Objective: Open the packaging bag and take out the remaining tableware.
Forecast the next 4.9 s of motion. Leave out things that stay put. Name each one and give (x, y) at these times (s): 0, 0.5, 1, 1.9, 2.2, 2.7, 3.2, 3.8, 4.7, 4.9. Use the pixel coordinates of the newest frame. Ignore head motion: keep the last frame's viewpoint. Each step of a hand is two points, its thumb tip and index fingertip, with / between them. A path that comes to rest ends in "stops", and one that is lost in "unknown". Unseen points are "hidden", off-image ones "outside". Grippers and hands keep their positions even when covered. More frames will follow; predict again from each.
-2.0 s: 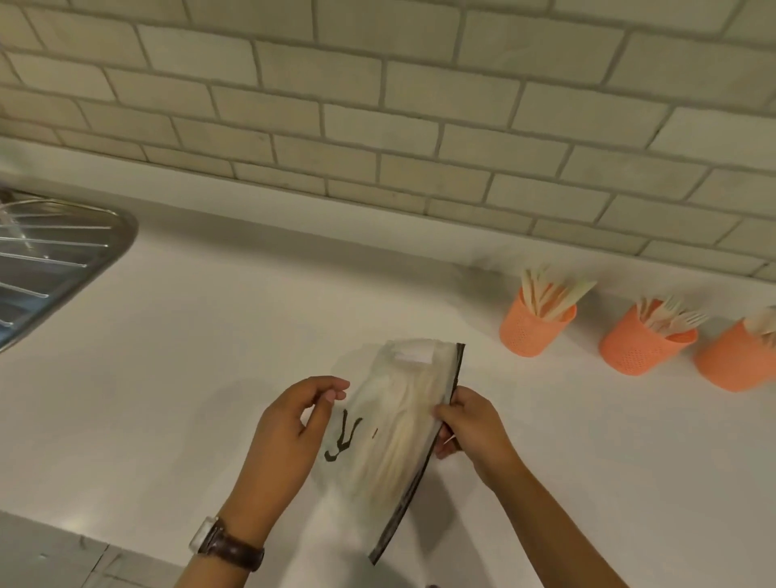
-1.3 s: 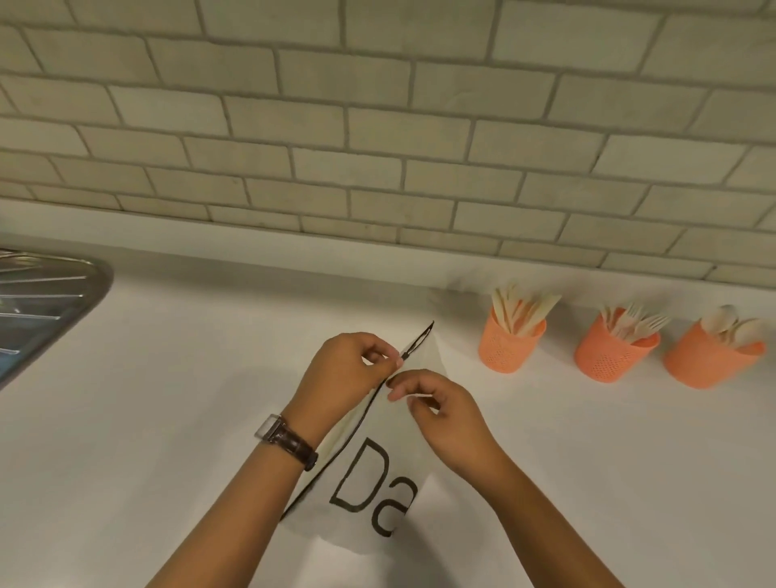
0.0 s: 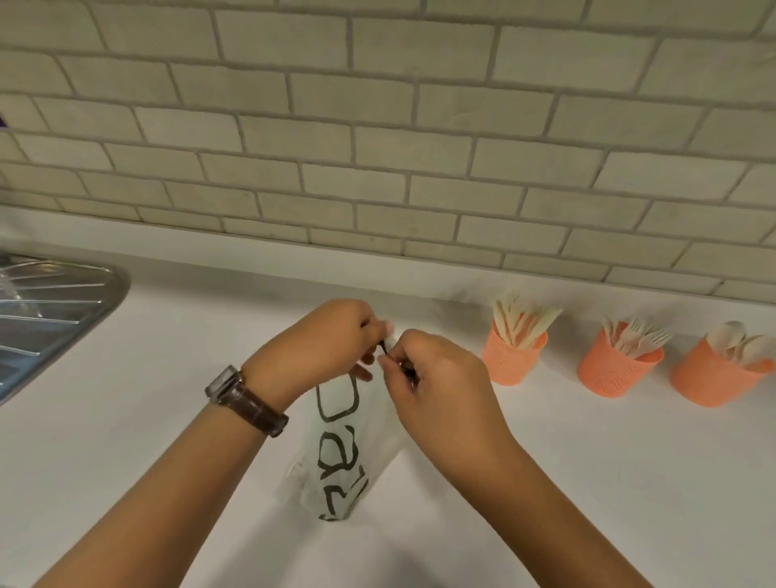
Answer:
translucent zip bag: (348, 443) (362, 390) (359, 411) (356, 424) (365, 411) (373, 427) (360, 393) (361, 432) (349, 449) (348, 454)
left hand: (394, 321)/(381, 348) (340, 220)/(342, 234) (383, 313)/(382, 277) (382, 385)/(375, 389) (325, 351)/(328, 350) (307, 403)/(300, 413) (305, 317)/(308, 303) (354, 386)/(319, 345) (274, 457)/(308, 444) (314, 431)/(300, 443)
right hand: (386, 359)/(391, 368) (363, 347)/(374, 356) (377, 307)/(389, 322) (380, 339)/(375, 339) (400, 347)/(388, 349) (443, 377)/(446, 388) (428, 333)/(400, 339) (403, 370)/(396, 368) (384, 412)/(404, 392) (384, 414)/(395, 392)

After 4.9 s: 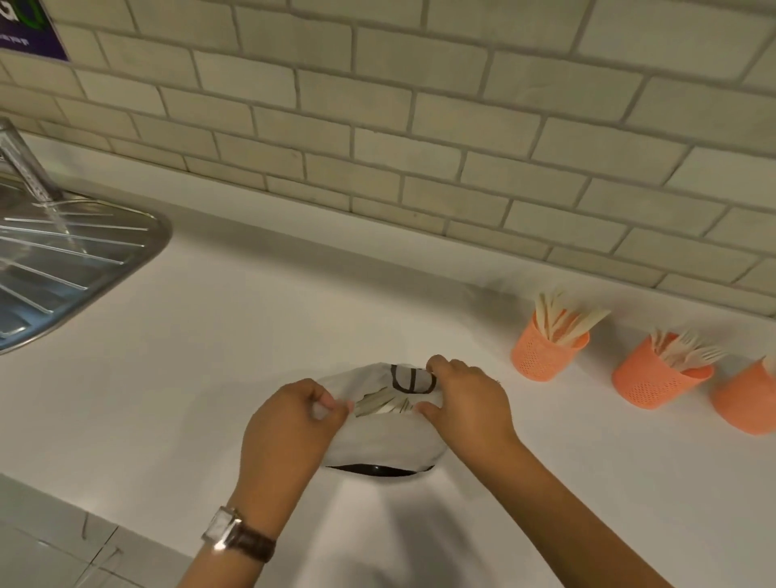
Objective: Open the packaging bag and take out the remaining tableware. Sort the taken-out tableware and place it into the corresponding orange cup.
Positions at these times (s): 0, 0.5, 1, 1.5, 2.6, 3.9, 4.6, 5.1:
translucent zip bag: (380, 424) (377, 431) (390, 445) (370, 404) (375, 415) (387, 412) stops
bunch of white plastic spoons and forks: hidden hidden hidden hidden (359, 409) (574, 398) outside outside
left hand: (351, 398)/(336, 407) (317, 446)/(345, 397) (369, 434)/(373, 428) (319, 445)/(329, 350) (336, 421)/(334, 355) (392, 362)/(402, 338) outside outside
right hand: (418, 391)/(430, 371) (444, 392)/(447, 384) (417, 415)/(438, 392) (436, 369)/(407, 342) (370, 400)/(365, 384) (545, 408)/(535, 430) outside outside

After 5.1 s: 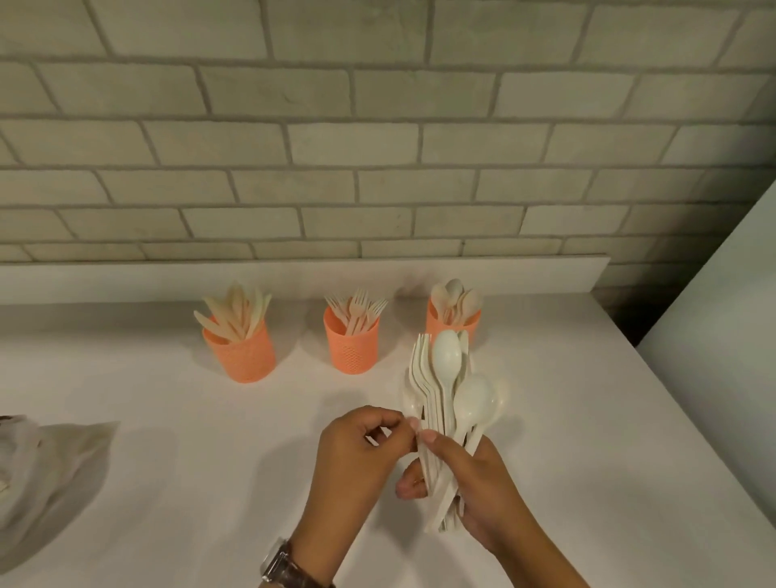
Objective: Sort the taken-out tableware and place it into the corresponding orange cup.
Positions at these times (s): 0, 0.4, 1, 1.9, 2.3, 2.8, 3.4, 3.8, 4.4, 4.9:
bunch of white plastic spoons and forks: (451, 418) (504, 399) (529, 397) (467, 420) (465, 402) (475, 390) (463, 394) (462, 388) (490, 392) (479, 399)
white plastic spoon: (415, 418) (398, 338) (444, 302) hidden hidden hidden hidden hidden hidden hidden
white plastic fork: hidden hidden hidden (432, 408) (406, 379) (340, 293) hidden hidden hidden hidden
white plastic fork: hidden hidden hidden hidden (427, 375) (443, 379) (433, 382) (415, 374) (349, 313) hidden
white plastic spoon: hidden hidden hidden hidden hidden hidden hidden hidden (486, 400) (466, 408)
left hand: (414, 420)/(414, 431) (389, 331)/(395, 339) (452, 289)/(445, 286) (440, 407)/(437, 427) (409, 371)/(413, 379) (346, 292)/(344, 297) (446, 381)/(446, 393) (420, 372)/(422, 382) (356, 310)/(351, 315) (447, 389)/(449, 381)
right hand: (416, 428)/(404, 420) (471, 408)/(463, 398) (497, 405)/(496, 411) (433, 426)/(418, 430) (435, 406)/(411, 398) (445, 400)/(429, 403) (430, 400)/(415, 397) (422, 394)/(415, 390) (453, 395)/(447, 394) (427, 416)/(434, 405)

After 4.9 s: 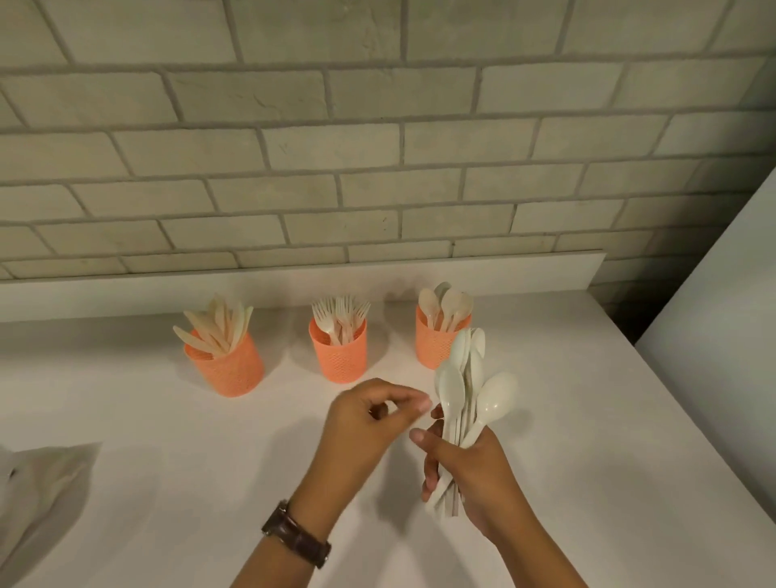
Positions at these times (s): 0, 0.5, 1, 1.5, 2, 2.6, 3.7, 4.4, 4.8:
bunch of white plastic spoons and forks: (464, 412) (441, 423) (475, 416) (530, 410) (521, 395) (509, 374) (503, 346) (481, 252) (452, 299)
white plastic spoon: (451, 422) (431, 444) (384, 313) (433, 306) hidden hidden hidden hidden hidden
left hand: (429, 404)/(431, 396) (436, 442)/(430, 450) (385, 306)/(380, 310) (440, 293)/(425, 290) (413, 333)/(410, 322) (392, 314)/(395, 311) (401, 321)/(403, 318) (382, 312)/(386, 313) (378, 326)/(384, 327)
right hand: (410, 432)/(419, 419) (397, 456)/(397, 454) (413, 448)/(437, 422) (472, 424)/(496, 410) unknown

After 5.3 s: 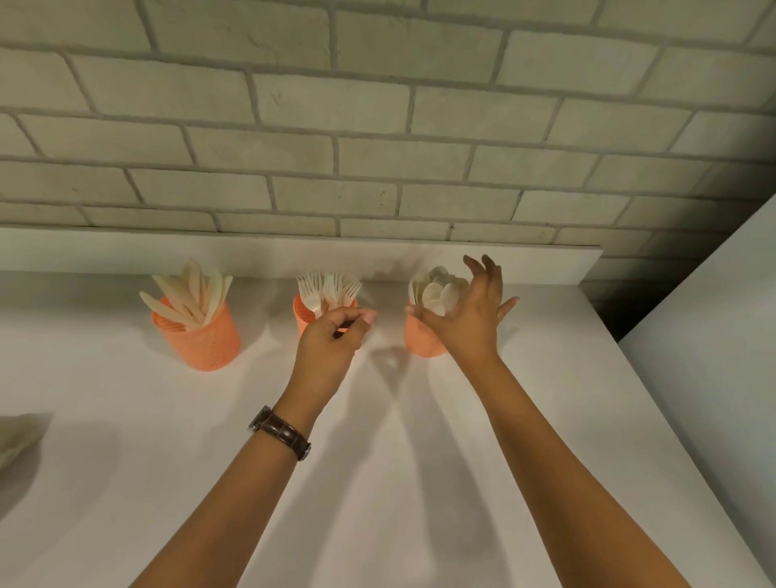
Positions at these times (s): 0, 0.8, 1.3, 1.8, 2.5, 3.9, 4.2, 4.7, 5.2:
bunch of mixed white plastic cutlery: hidden hidden hidden outside outside (435, 488) (423, 462) (435, 447) (448, 446)
white plastic fork: hidden hidden hidden hidden hidden hidden (392, 451) (361, 433) (380, 429)
white plastic spoon: hidden hidden hidden hidden hidden (427, 472) (416, 453) (425, 436) (441, 439)
left hand: (371, 312)/(378, 312) outside outside outside outside (409, 451)/(401, 459) (401, 435)/(399, 477) (354, 414)/(379, 423) (381, 412)/(397, 406)
right hand: (408, 303)/(463, 259) outside outside outside outside (412, 439)/(386, 501) (399, 431)/(381, 484) (415, 415)/(392, 411) (414, 427)/(403, 429)

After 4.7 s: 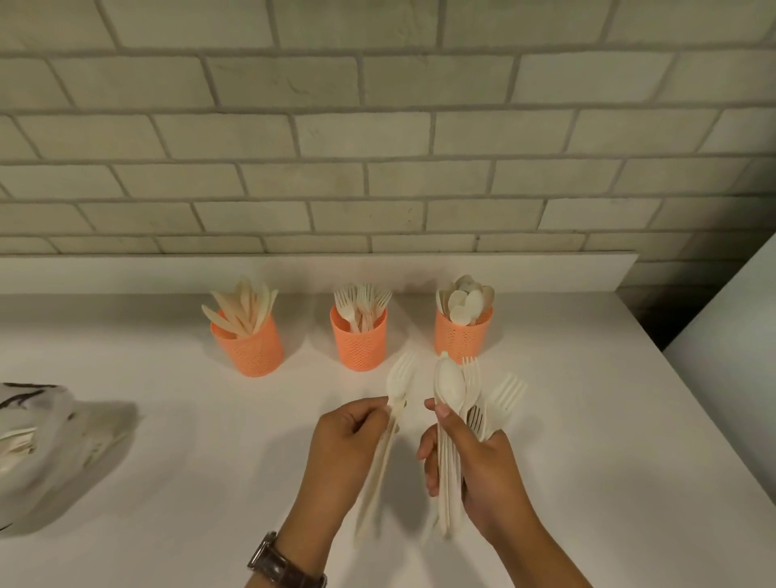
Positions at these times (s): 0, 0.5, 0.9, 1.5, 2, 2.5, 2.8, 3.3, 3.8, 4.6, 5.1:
bunch of mixed white plastic cutlery: (458, 436) (471, 436) (494, 425) (509, 413) (489, 417) (471, 422) (481, 422) (487, 425) (498, 424) (601, 427) (561, 431)
white plastic fork: (390, 424) (407, 421) (389, 359) (358, 311) hidden hidden hidden hidden hidden hidden hidden
white plastic knife: (375, 467) (387, 472) (460, 440) (473, 425) (451, 433) (205, 296) (237, 318) hidden hidden hidden hidden
white plastic spoon: (449, 427) (463, 429) (488, 421) (504, 410) (483, 413) (464, 419) (475, 417) (480, 412) (468, 405) (478, 299) hidden
left hand: (383, 407)/(405, 414) (408, 404)/(422, 399) (385, 357)/(389, 357) (352, 307)/(324, 299) (459, 426)/(451, 420) (213, 299)/(208, 295) (242, 318)/(209, 312) (485, 402)/(479, 405) (469, 398)/(472, 402) (487, 305)/(476, 292) (526, 385)/(526, 388)
right hand: (438, 405)/(418, 405) (437, 416)/(428, 421) (457, 407)/(466, 423) (473, 391)/(483, 414) (455, 396)/(454, 416) (441, 405)/(434, 407) (461, 396)/(442, 403) (487, 382)/(444, 422) (498, 383)/(454, 414) (582, 392)/(562, 405) (558, 392)/(518, 414)

